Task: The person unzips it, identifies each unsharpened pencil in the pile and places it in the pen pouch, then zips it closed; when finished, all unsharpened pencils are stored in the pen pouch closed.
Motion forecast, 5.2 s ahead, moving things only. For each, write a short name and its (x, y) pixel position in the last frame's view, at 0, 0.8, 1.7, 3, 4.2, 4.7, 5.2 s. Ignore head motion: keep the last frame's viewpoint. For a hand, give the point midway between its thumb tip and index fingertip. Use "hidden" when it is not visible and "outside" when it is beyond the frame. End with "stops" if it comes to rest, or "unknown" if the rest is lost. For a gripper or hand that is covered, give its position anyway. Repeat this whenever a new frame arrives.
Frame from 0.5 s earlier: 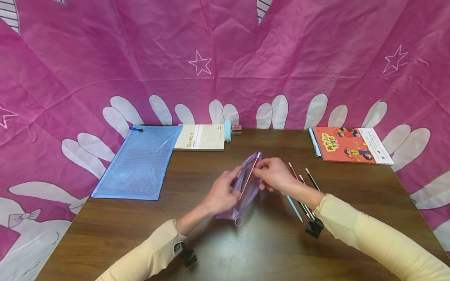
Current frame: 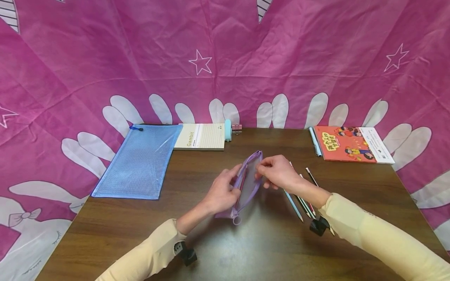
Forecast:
dark striped unsharpened pencil: (315, 183) (315, 183) (326, 198) (279, 172) (251, 177) (244, 182) hidden
right hand: (256, 170) (311, 175) (311, 179) (281, 154) (254, 170) (260, 163) (267, 162)

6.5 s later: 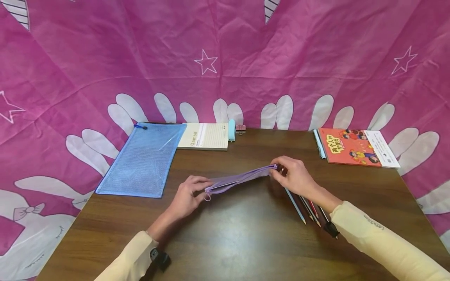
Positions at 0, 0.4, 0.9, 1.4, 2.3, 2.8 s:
purple mesh pen pouch: (240, 180) (238, 181) (245, 176) (249, 176) (240, 177) (230, 176)
left hand: (209, 190) (208, 187) (206, 187) (208, 186) (207, 185) (194, 181)
right hand: (269, 170) (232, 182) (199, 188) (207, 187) (221, 179) (265, 170)

